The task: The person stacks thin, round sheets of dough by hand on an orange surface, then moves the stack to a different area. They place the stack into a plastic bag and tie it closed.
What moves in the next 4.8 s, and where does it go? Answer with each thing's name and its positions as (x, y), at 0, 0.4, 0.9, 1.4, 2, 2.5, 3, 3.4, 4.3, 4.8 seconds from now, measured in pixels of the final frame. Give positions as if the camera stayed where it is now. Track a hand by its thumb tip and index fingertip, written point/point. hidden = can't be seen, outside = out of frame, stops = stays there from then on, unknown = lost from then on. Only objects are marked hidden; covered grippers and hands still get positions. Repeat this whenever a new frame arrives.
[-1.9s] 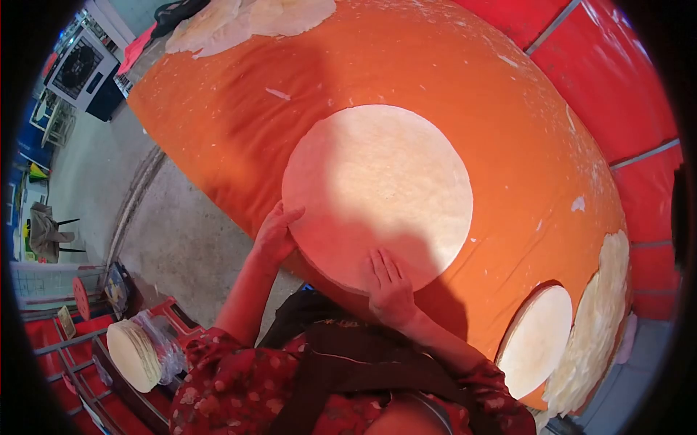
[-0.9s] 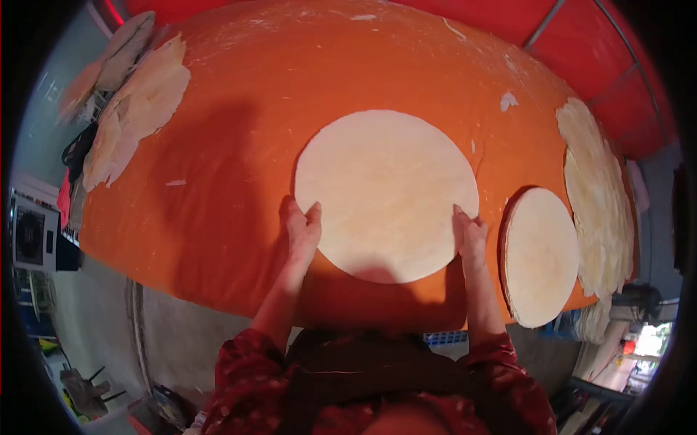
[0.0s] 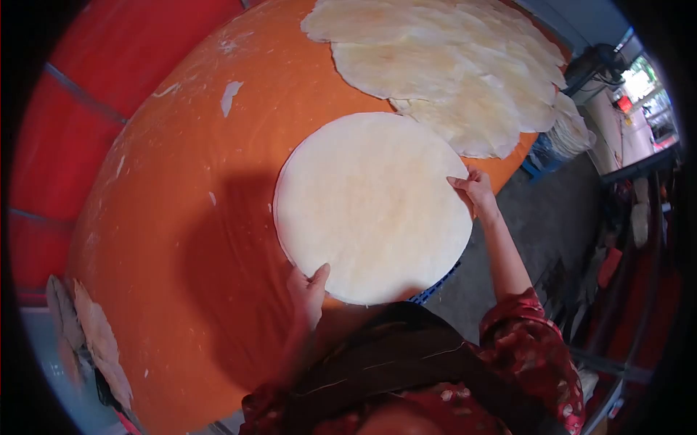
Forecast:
stack of round dough sheets: (360, 209) (368, 205) (359, 207) (352, 220) (302, 411) outside outside outside outside outside
left hand: (327, 268)/(320, 258) (295, 241)/(286, 232) (299, 241)/(294, 228) (301, 237)/(293, 229) (286, 421)/(280, 414) outside outside outside outside outside
right hand: (451, 177)/(450, 167) (444, 183)/(454, 172) (447, 178)/(444, 167) (450, 187)/(439, 172) (323, 371)/(318, 351) outside outside outside outside outside

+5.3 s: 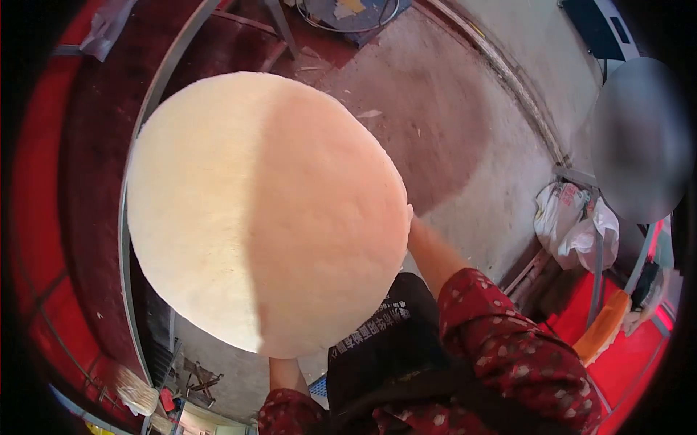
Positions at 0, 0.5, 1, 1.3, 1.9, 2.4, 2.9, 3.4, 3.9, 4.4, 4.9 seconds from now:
clear plastic bag: hidden hidden hidden hidden hidden (264, 208) (225, 199) (279, 210) (264, 232) (246, 236) (257, 259)
left hand: (272, 315)/(281, 299) (302, 319)/(306, 301) (291, 318)/(295, 299) (272, 324)/(270, 312) (153, 290)/(173, 262) (133, 210)/(161, 199) (131, 216)/(127, 193) (214, 307)/(215, 299) (236, 342)/(233, 335) (145, 327)/(145, 323) (248, 375)/(236, 368)
right hand: (376, 190)/(365, 192) (363, 270)/(346, 263) (389, 234)/(377, 231) (402, 217)/(376, 214) (393, 162)/(388, 164) (312, 76)/(314, 74) (220, 62)/(233, 52) (403, 134)/(399, 145) (411, 154)/(434, 183) outside/(234, 5) (431, 237)/(427, 223)

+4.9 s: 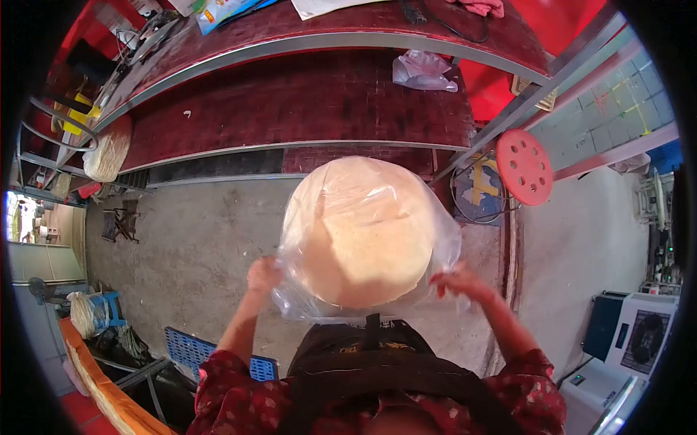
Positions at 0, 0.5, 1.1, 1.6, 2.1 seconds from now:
stack of round dough sheets: (358, 232) (358, 232) (358, 232) (360, 233) (432, 266)
clear plastic bag: (365, 241) (348, 256) (390, 243) (389, 229) (573, 273)
left hand: (274, 266)/(270, 256) (272, 314)/(276, 308) (324, 285)/(332, 281) (313, 260)/(322, 278) (527, 345)/(492, 361)
right hand: (440, 273)/(437, 275) (423, 298)/(417, 292) (428, 287)/(423, 284) (448, 226)/(441, 259) (603, 278)/(584, 298)

